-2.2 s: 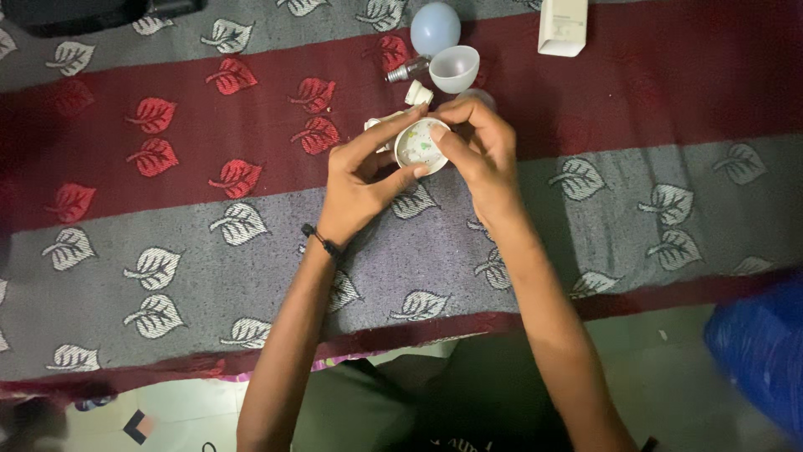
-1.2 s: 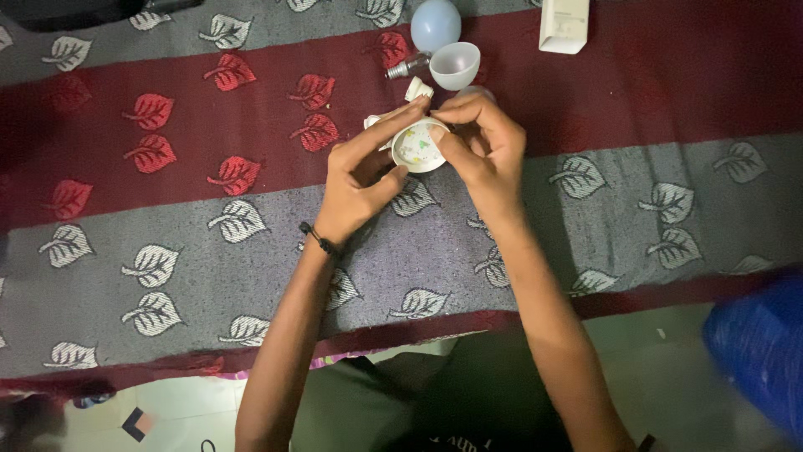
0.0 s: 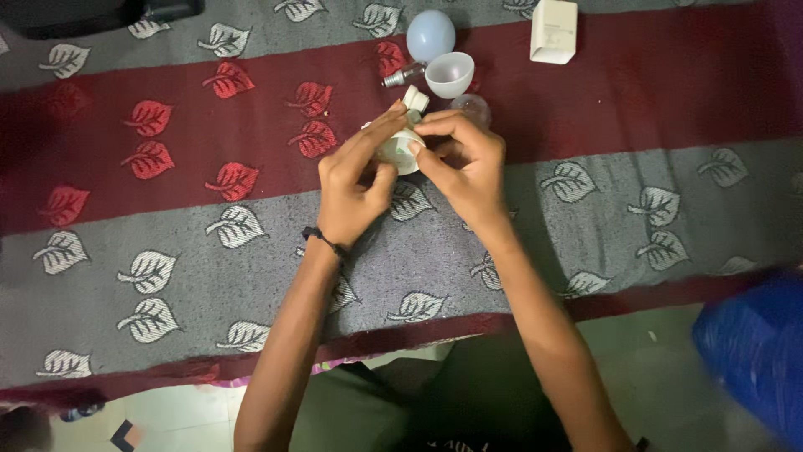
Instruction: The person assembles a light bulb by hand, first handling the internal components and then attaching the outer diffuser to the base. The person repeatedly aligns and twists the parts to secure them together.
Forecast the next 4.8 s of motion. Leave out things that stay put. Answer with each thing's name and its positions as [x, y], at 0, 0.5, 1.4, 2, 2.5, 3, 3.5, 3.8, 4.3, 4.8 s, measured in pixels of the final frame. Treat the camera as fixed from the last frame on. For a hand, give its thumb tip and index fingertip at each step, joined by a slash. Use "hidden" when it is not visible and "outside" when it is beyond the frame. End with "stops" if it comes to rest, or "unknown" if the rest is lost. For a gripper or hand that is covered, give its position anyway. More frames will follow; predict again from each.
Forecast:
white LED bulb base: [400, 152] [411, 137] [369, 107] [401, 136] [379, 119] [366, 105] [386, 122] [393, 132] [409, 142] [399, 127]
frosted white diffuser dome: [449, 74] [449, 74] [449, 74] [449, 74] [449, 74] [446, 75] [490, 126] [474, 128] [481, 126] [428, 118]
clear plastic dome: [470, 110] [471, 110] [472, 110] [427, 134] [473, 108] [460, 114] [444, 123] stops
left hand: [383, 165]/[400, 118] [422, 171]/[395, 104] [377, 133]/[346, 85] [409, 166]/[394, 110] [390, 142]/[366, 89] [376, 130]/[351, 85] [382, 145]/[378, 101] [393, 156]/[388, 107] [409, 170]/[406, 115] [403, 155]/[394, 104]
right hand: [415, 145]/[419, 130] [443, 124]/[434, 110] [479, 110]/[488, 67] [445, 137]/[443, 88] [466, 115]/[484, 73] [448, 114]/[450, 90] [487, 104]/[490, 80] [500, 106]/[454, 82] [490, 95]/[495, 83] [432, 144]/[425, 94]

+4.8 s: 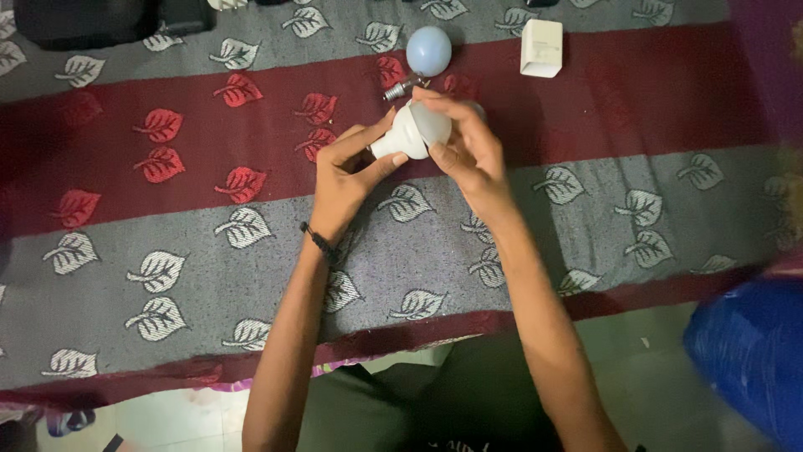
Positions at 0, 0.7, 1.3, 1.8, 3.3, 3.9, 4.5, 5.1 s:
white LED bulb base: [401, 136] [404, 137] [403, 138] [403, 144] [398, 152] [398, 151] [400, 155] [393, 144]
frosted white diffuser dome: [430, 124] [434, 128] [433, 129] [433, 139] [429, 147] [428, 145] [429, 151] [401, 171]
left hand: [405, 162]/[397, 115] [406, 165]/[398, 117] [405, 165]/[397, 117] [405, 170]/[394, 125] [415, 188]/[395, 127] stops
right hand: [434, 148]/[427, 104] [427, 159]/[442, 114] [425, 159]/[430, 109] [422, 171]/[429, 117] [422, 167]/[419, 121] [419, 170]/[418, 118] [423, 170]/[418, 126] [439, 135]/[424, 146]

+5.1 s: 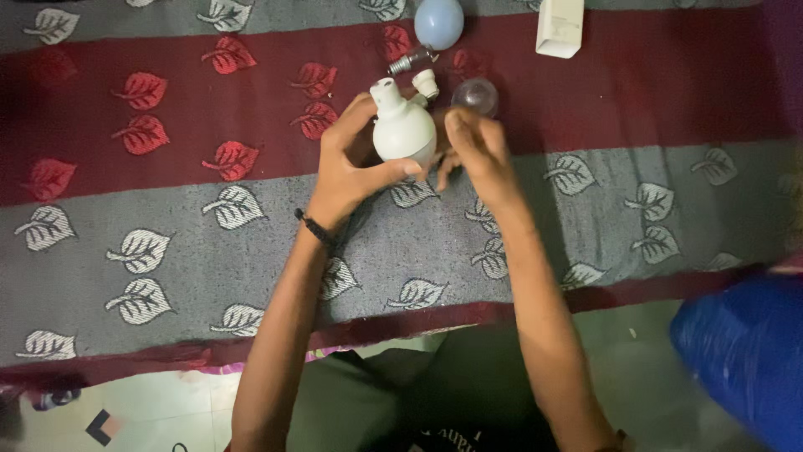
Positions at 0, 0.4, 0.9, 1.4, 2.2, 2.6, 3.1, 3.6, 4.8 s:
white LED bulb base: [400, 122] [412, 129] [438, 101] [424, 111] [433, 118] [431, 119] [430, 121] [428, 122] [428, 147]
frosted white diffuser dome: [409, 153] [410, 162] [431, 132] [417, 143] [398, 128] [393, 126] [393, 128] [391, 131] [395, 152]
left hand: [418, 170]/[406, 102] [425, 164]/[415, 116] [425, 169]/[408, 89] [426, 161]/[414, 94] [426, 161]/[411, 90] [422, 161]/[407, 90] [421, 163]/[406, 90] [420, 166]/[405, 91] [419, 189]/[410, 118]
right hand: [450, 114]/[431, 125] [398, 190]/[395, 122] [414, 152]/[435, 87] [410, 165]/[417, 98] [449, 125]/[452, 96] [447, 129]/[451, 97] [444, 129]/[447, 98] [439, 132]/[445, 100] [426, 163]/[427, 122]

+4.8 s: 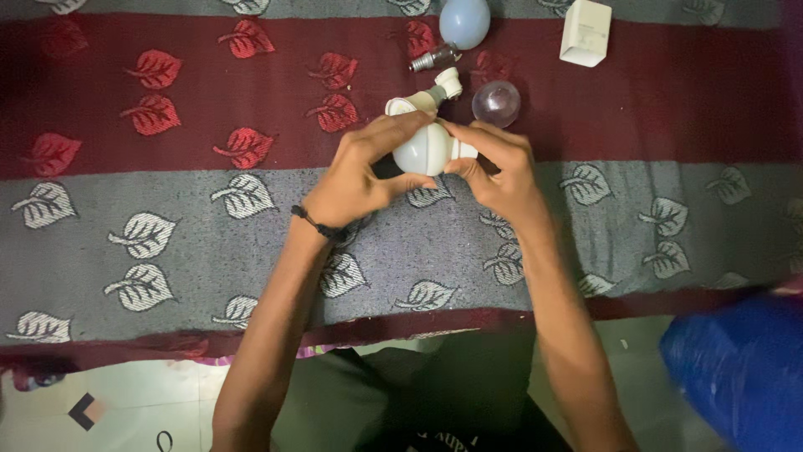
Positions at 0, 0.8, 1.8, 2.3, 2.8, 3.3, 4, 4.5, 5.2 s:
white LED bulb base: [444, 148] [464, 149] [480, 134] [471, 147] [470, 151] [447, 125] stops
frosted white diffuser dome: [410, 151] [426, 153] [410, 129] [366, 155] [355, 162] [409, 125] [407, 124] [407, 129] [409, 132]
left hand: [432, 190]/[429, 117] [449, 195]/[447, 115] [411, 143]/[418, 89] [323, 99]/[382, 109] [288, 92]/[369, 141] [410, 128]/[409, 92] [431, 163]/[418, 89] [432, 168]/[424, 98] [433, 169]/[424, 102]
right hand: [440, 164]/[444, 122] [475, 115]/[465, 126] [517, 90]/[502, 118] [502, 100]/[491, 125] [505, 98]/[490, 123] [470, 122]/[464, 108] [457, 134]/[459, 108] stops

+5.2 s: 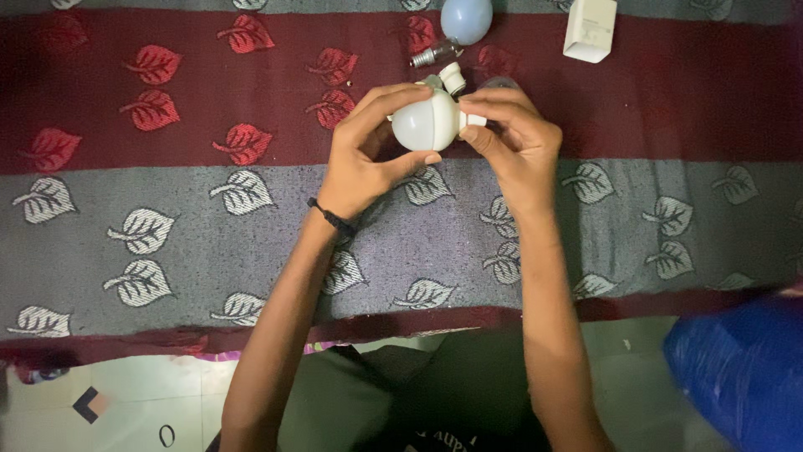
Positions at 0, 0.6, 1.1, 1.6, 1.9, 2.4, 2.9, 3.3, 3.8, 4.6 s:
left hand: [436, 162]/[428, 92] [435, 166]/[427, 97] [437, 166]/[417, 70] [433, 160]/[424, 85] [431, 160]/[423, 89] [435, 162]/[422, 79] [434, 164]/[425, 86] [432, 162]/[423, 85] [432, 161]/[422, 87] [433, 162]/[426, 92]
right hand: [461, 130]/[465, 105] [460, 133]/[465, 113] [469, 118]/[464, 100] [477, 112]/[466, 108] [481, 111]/[472, 105] [474, 114]/[465, 107] [471, 115]/[463, 105] [474, 115]/[465, 108] [471, 116]/[462, 109] [470, 123]/[471, 107]

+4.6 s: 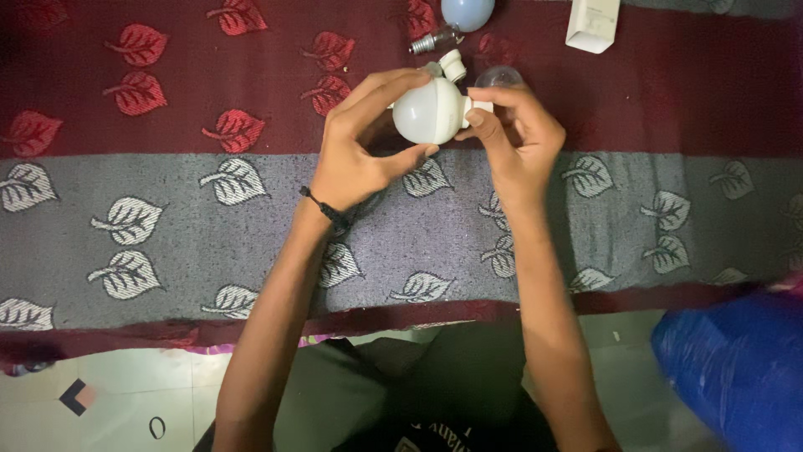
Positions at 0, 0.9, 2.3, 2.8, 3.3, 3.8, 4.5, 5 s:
white LED bulb base: [454, 112] [454, 111] [455, 115] [453, 116] [439, 115] [432, 123] [452, 114] [445, 121]
frosted white diffuser dome: [417, 110] [415, 113] [416, 115] [415, 117] [401, 116] [397, 120] [411, 114] [407, 122]
left hand: [432, 152]/[428, 78] [432, 155]/[426, 81] [431, 157]/[425, 86] [430, 160]/[427, 88] [437, 157]/[430, 82] [442, 157]/[411, 66] [437, 152]/[425, 81] [432, 158]/[430, 88]
right hand: [473, 111]/[473, 94] [473, 109]/[471, 93] [473, 111]/[473, 97] [472, 114]/[472, 98] [450, 130]/[462, 109] [449, 152]/[463, 81] [457, 132]/[463, 94] [453, 136]/[459, 98]

